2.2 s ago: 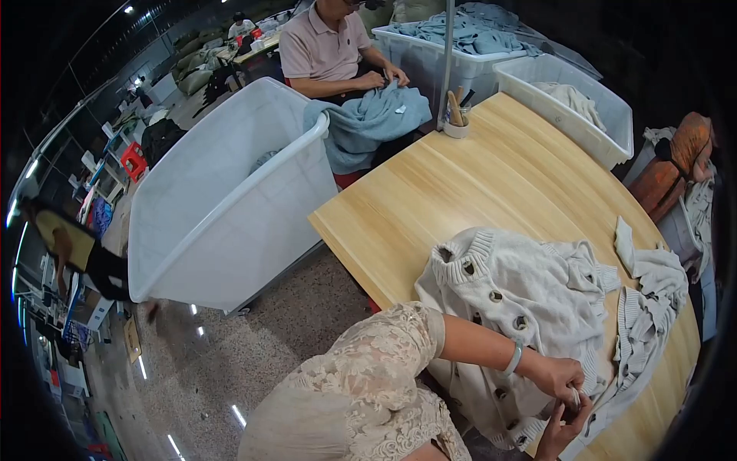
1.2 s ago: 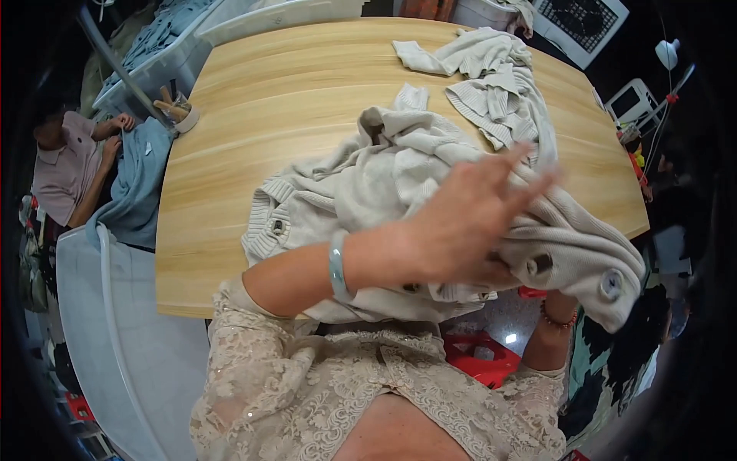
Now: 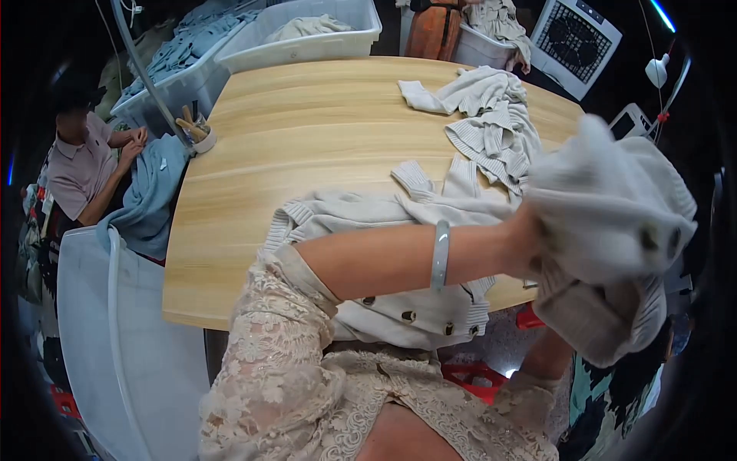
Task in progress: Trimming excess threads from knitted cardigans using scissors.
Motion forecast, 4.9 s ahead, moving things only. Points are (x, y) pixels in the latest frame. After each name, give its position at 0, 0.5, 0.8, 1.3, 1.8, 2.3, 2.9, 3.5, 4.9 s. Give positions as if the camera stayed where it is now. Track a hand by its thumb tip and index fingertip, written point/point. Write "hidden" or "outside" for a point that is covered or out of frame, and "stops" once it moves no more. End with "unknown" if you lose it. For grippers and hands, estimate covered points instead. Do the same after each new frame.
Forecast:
light grey buttoned knit cardigan: (605, 236) (532, 303) (520, 299) (531, 305) (484, 328) (468, 311) (491, 325) hidden hidden
light grey buttoned knit cardigan: (386, 219) (386, 219) (386, 219) (386, 219) (386, 219) (386, 219) (386, 219) (386, 219) (346, 215)
left hand: (576, 202)/(598, 209) (525, 314)/(542, 329) (510, 308)/(526, 316) (518, 313)/(532, 320) (470, 312)/(481, 327) (432, 283)/(444, 290) (467, 299)/(471, 312) outside (281, 262)/(287, 244)
right hand: (470, 190)/(482, 168) (446, 190)/(450, 171) (427, 190)/(428, 173) (419, 218)/(415, 205) (492, 308)/(493, 299) (473, 337)/(470, 330) (473, 336)/(470, 322) (506, 324)/(504, 319) (445, 248)/(424, 222)

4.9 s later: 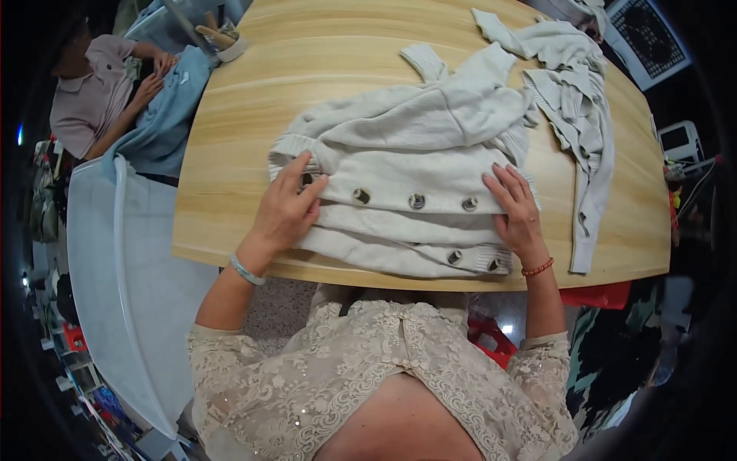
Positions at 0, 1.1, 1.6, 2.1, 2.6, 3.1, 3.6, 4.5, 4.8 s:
light grey buttoned knit cardigan: (403, 150) (421, 158) (414, 162) (399, 156) (402, 152) (415, 153) (411, 145) (408, 158) (428, 158)
left hand: (312, 197)/(322, 177) (289, 192)/(290, 173) (299, 194)/(302, 174) (312, 195)/(312, 168) (302, 199)/(305, 195) (307, 160)/(307, 152) (324, 186)/(327, 182) (305, 165)/(311, 152) (348, 167)/(355, 155)
right hand: (505, 209)/(491, 175) (524, 195)/(530, 187) (525, 209)/(526, 199) (469, 173)/(461, 159) (320, 201)/(321, 196) (318, 216)/(320, 200) (332, 212)/(331, 182) (372, 204)/(371, 194) (359, 210)/(360, 203)

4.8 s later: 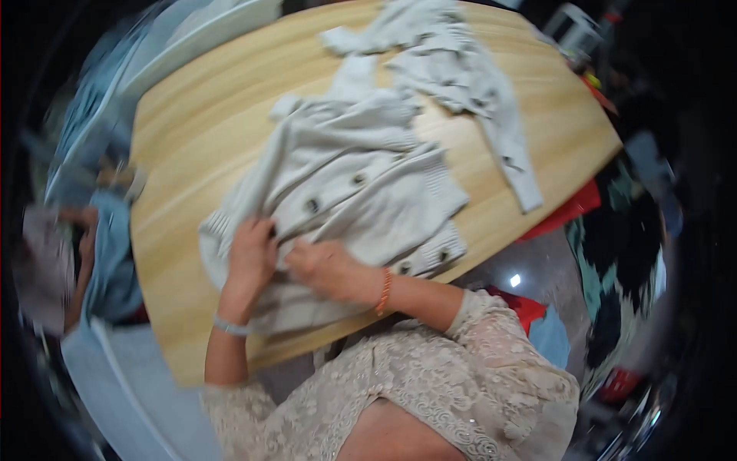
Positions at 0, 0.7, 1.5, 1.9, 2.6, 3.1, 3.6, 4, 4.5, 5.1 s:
light grey buttoned knit cardigan: (334, 196) (348, 194) (323, 199) (337, 186) (359, 182) (340, 189) (340, 187) (343, 184) (349, 177) (352, 178)
left hand: (274, 241)/(273, 228) (271, 271)/(274, 257) (267, 248)/(256, 241) (322, 223)/(314, 211) (310, 248)/(317, 236) (313, 244)/(318, 239) (340, 226)/(340, 207) (353, 222)/(350, 224) (346, 241)/(351, 223) (339, 229)/(341, 225)
right hand: (301, 273)/(299, 267) (286, 271)/(285, 253) (337, 244)/(337, 236) (339, 249)/(335, 237) (325, 252)/(331, 237) (344, 250)/(331, 240) (366, 252)/(364, 243) (370, 242)/(373, 236) (358, 241)/(363, 221) (362, 246)/(356, 228)

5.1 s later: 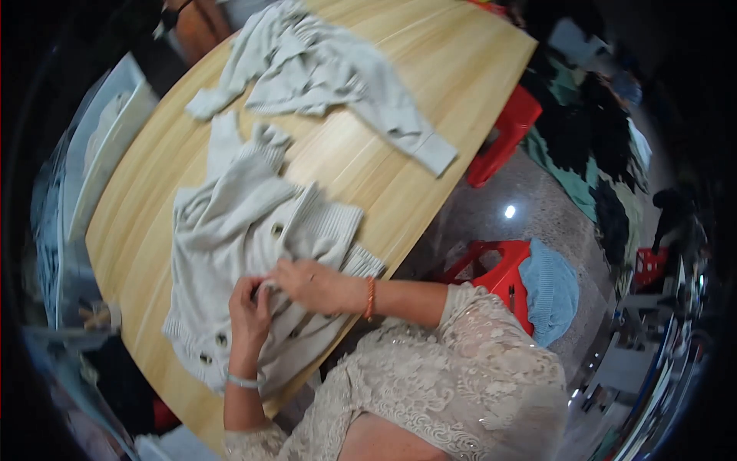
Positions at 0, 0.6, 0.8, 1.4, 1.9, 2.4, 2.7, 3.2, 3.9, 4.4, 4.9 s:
light grey buttoned knit cardigan: (253, 236) (239, 260) (240, 261) (235, 249) (227, 261) (241, 259) (243, 259) (234, 259) (229, 250) (239, 255) (243, 259)
left hand: (264, 287)/(265, 283) (266, 294)/(266, 290) (272, 311)/(266, 307) (299, 260)/(293, 260) (300, 262)/(302, 260) (294, 277)/(297, 270) (301, 283)/(300, 276) (322, 257)/(318, 240) (341, 228)/(338, 227) (335, 229)/(335, 226) (324, 248)/(328, 240)
right hand: (292, 290)/(279, 279) (296, 295)/(284, 295) (303, 290)/(302, 282) (320, 274)/(314, 267) (315, 279)/(298, 256) (320, 267)/(300, 260) (325, 270)/(314, 271) (362, 243)/(354, 237) (353, 243)/(342, 225) (349, 244)/(339, 220) (356, 239)/(336, 232)

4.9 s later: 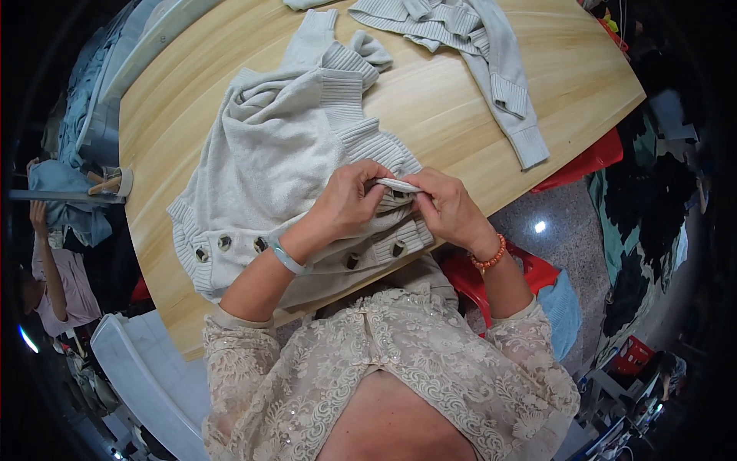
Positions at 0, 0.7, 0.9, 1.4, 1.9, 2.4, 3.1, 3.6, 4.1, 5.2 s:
light grey buttoned knit cardigan: (288, 167) (278, 169) (281, 170) (280, 121) (590, 204) (523, 222) outside hidden hidden hidden
light grey buttoned knit cardigan: (346, 267) (346, 267) (346, 267) (346, 267) (346, 267) (346, 267) (346, 267) (346, 267) (277, 225) (274, 195)
left hand: (382, 189)/(389, 182) (385, 191)/(387, 177) (356, 227)/(350, 165) (325, 147)/(315, 86) (484, 319)/(606, 120) (522, 272)/(536, 245) unknown
right hand: (420, 194)/(403, 178) (392, 203)/(398, 161) (431, 189)/(429, 149) (392, 186)/(417, 70) (664, 249)/(669, 229) (573, 164)/(557, 142) (510, 104)/(505, 95) (426, 166)/(425, 148) (398, 263)/(379, 230) (407, 87)/(386, 69)

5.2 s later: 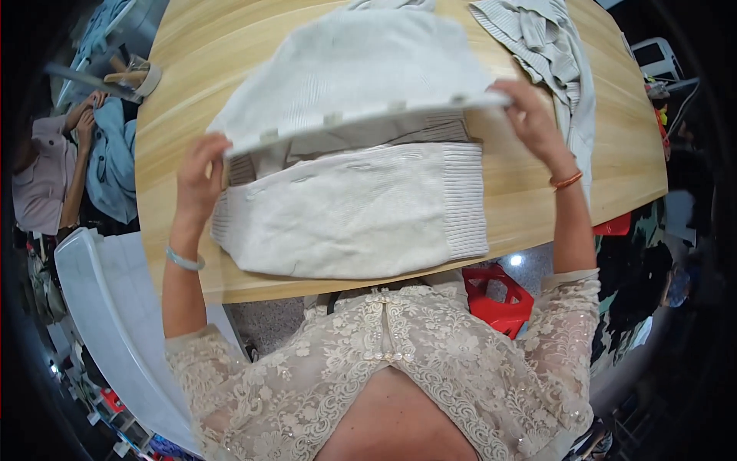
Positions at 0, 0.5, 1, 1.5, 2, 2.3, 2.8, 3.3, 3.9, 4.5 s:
light grey buttoned knit cardigan: (351, 150) (386, 150) (393, 148) (429, 156) (418, 149) (415, 149) (419, 150) (420, 149) (434, 154) (489, 202)
left hand: (215, 154)/(222, 140) (226, 214)/(216, 190) (210, 207)/(204, 189) (214, 184)/(216, 169) (221, 181)/(222, 168) (220, 181)/(220, 169) (221, 181)/(220, 169) (220, 181)/(219, 169) (231, 178)/(229, 159) (460, 168)/(455, 169)
right hand: (506, 103)/(497, 80) (466, 170)/(484, 151) (462, 158)/(467, 154) (516, 154)/(508, 167) (496, 160)/(487, 168) (482, 164)/(480, 167) (495, 165)/(484, 169) (494, 159)/(484, 168) (497, 164)/(486, 175) (496, 179)/(484, 184)

